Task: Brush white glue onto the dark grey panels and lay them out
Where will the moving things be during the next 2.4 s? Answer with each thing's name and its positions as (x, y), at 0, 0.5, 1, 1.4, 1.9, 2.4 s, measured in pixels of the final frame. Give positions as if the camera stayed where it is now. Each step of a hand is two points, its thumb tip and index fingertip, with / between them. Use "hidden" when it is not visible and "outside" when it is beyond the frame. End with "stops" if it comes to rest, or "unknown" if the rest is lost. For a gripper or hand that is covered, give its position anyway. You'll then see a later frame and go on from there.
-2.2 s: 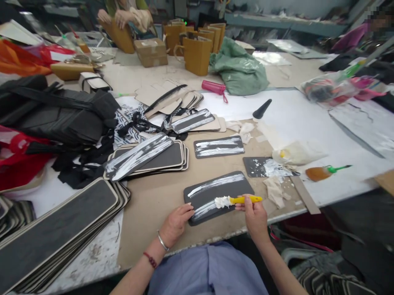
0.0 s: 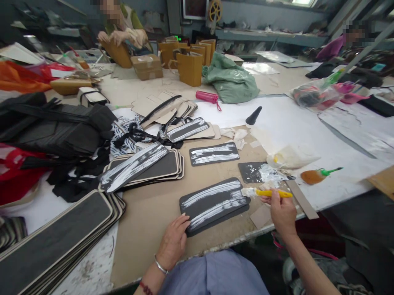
yellow-handled glue brush: (266, 193) (207, 204) (204, 194) (222, 203) stops
left hand: (180, 232)/(191, 223) (179, 236)/(190, 224) (182, 238)/(191, 224) (179, 229)/(185, 221) (181, 231)/(187, 217) (186, 218)/(187, 219)
right hand: (271, 190)/(268, 194) (215, 199)/(214, 200) (212, 190)/(212, 192) (230, 198)/(228, 200) stops

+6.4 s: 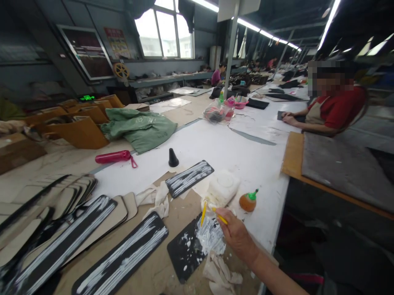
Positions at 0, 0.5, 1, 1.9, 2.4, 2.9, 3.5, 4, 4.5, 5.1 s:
yellow-handled glue brush: (219, 216) (212, 220) (205, 224) (230, 214) (254, 254) outside outside outside outside outside

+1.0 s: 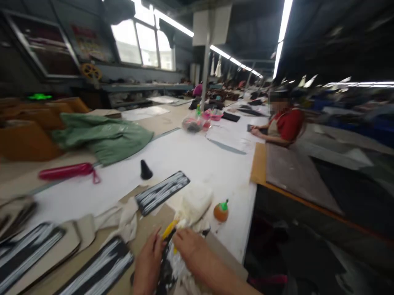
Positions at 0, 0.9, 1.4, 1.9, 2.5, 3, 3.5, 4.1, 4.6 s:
yellow-handled glue brush: (176, 245) (202, 229) (223, 272) outside hidden hidden outside hidden outside
right hand: (176, 251)/(171, 248) (209, 225)/(205, 227) (235, 260)/(226, 259) outside unknown

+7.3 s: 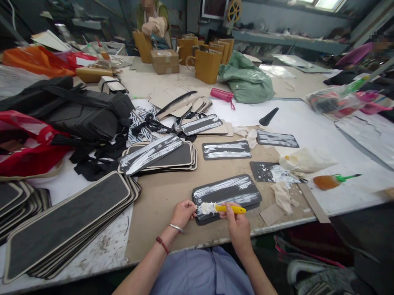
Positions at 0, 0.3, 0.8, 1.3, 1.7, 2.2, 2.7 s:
yellow-handled glue brush: (222, 209) (235, 212) (286, 201) (252, 205) (235, 199) (218, 194) (246, 197)
left hand: (197, 207)/(195, 209) (199, 207)/(194, 210) (204, 208)/(196, 213) stops
right hand: (230, 206)/(227, 206) (246, 210)/(241, 208) (286, 204)/(280, 199) (253, 209)/(248, 200) (244, 195)/(237, 196) (227, 192)/(221, 193) (253, 196)/(247, 196)

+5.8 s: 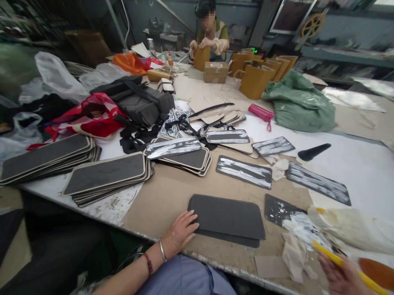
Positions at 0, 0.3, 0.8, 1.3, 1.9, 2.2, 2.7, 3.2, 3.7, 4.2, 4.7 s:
yellow-handled glue brush: (342, 264) (221, 209) (240, 212) (289, 233) (219, 230) (272, 248) (265, 247) (250, 227) (235, 229) (228, 230) (213, 214)
left hand: (192, 232)/(199, 226) (190, 229)/(197, 226) (188, 225)/(197, 226) (189, 224)/(197, 224) (184, 215)/(194, 217) (182, 218)/(195, 222) (183, 221)/(196, 222) (183, 221)/(196, 222) (182, 221)/(197, 220) (182, 224)/(195, 223) (183, 228)/(193, 227)
right hand: (320, 248)/(314, 246) (228, 206)/(227, 206) (246, 210)/(245, 211) (294, 231)/(291, 233) (225, 230)/(224, 230) (277, 247)/(274, 248) (262, 253)/(261, 243) (254, 232)/(250, 221) (240, 237)/(237, 224) (228, 238)/(225, 227) (216, 216)/(216, 214)

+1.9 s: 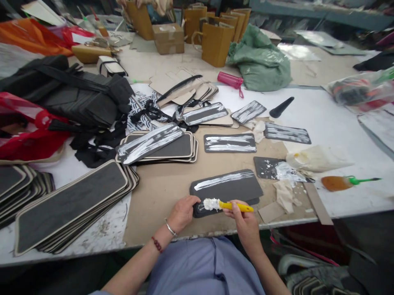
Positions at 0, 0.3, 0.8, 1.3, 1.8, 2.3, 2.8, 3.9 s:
yellow-handled glue brush: (228, 206) (273, 200) (269, 202) (253, 191) (243, 199) (237, 203) (218, 195) hidden
left hand: (190, 206)/(200, 204) (189, 210)/(202, 207) (191, 212)/(203, 207) (191, 212)/(203, 207) (190, 213)/(204, 206) (191, 215)/(203, 209) (193, 219)/(202, 212) (190, 220)/(202, 212)
right hand: (234, 204)/(231, 203) (278, 198)/(273, 199) (269, 208)/(265, 201) (257, 194)/(251, 186) (249, 204)/(244, 195) (239, 210)/(233, 201) (222, 196)/(221, 193) unknown

